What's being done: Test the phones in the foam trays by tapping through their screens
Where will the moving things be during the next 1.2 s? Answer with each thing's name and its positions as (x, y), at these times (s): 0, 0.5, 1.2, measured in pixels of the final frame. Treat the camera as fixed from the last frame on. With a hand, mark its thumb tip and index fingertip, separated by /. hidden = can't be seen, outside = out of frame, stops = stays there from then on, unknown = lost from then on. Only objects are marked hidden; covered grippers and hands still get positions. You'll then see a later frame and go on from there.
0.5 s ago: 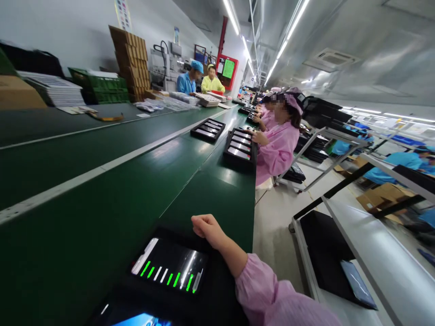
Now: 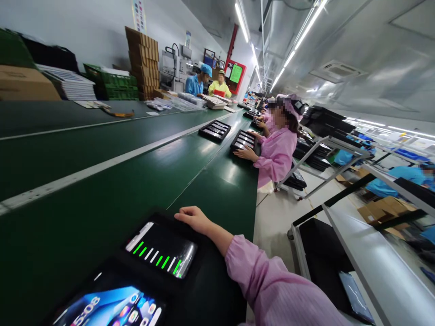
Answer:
black foam tray with four phones: (129, 285) outside outside
right hand: (162, 210)/(183, 220) (124, 282)/(125, 291) outside

